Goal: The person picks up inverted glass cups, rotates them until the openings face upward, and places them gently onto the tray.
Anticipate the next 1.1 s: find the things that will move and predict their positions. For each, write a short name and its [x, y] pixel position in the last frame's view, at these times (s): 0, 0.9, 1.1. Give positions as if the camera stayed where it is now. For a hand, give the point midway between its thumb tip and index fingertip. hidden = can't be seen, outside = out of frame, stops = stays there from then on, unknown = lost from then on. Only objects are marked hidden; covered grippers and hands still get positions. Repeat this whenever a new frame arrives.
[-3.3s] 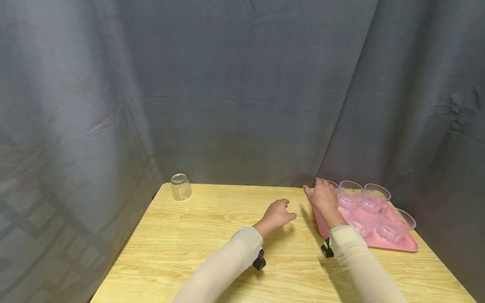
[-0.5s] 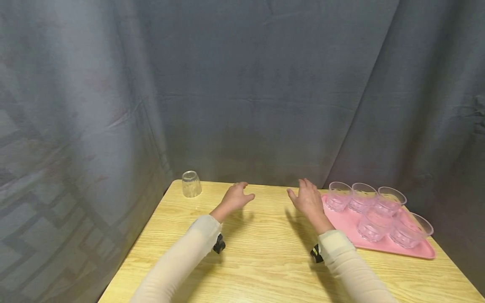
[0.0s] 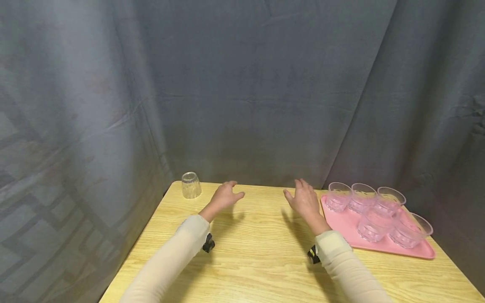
left hand: [243, 189] [222, 184] [218, 182]
right hand: [295, 187] [283, 189] [282, 189]

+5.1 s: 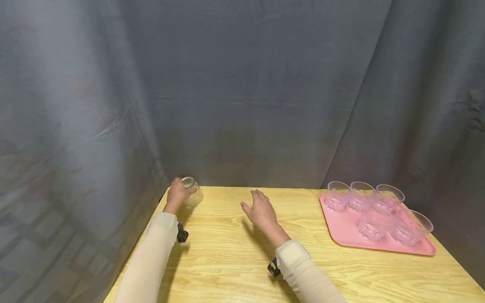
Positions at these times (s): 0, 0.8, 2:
clear glass cup: [191, 190] [196, 190] [202, 190]

